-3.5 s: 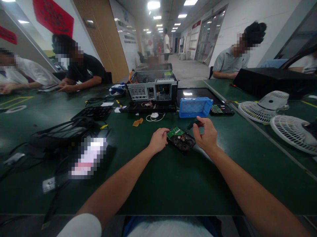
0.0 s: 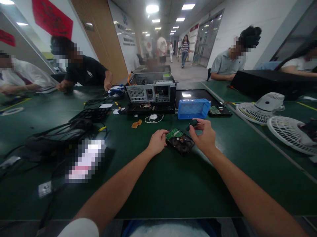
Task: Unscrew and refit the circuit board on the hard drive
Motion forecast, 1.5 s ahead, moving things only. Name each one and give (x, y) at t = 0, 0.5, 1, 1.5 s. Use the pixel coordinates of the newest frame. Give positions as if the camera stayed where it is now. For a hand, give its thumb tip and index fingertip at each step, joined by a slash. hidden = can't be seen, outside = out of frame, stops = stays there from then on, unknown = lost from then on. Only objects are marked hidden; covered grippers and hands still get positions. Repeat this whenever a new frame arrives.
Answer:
dark green-handled screwdriver: (192, 124) (196, 125) (170, 133) (157, 132)
left hand: (165, 133)/(169, 132) (165, 133)/(169, 132) (173, 135)/(173, 133) (158, 129)/(161, 132)
right hand: (191, 126)/(197, 119) (193, 124)/(197, 119) (177, 137)/(179, 133) (175, 150)/(182, 129)

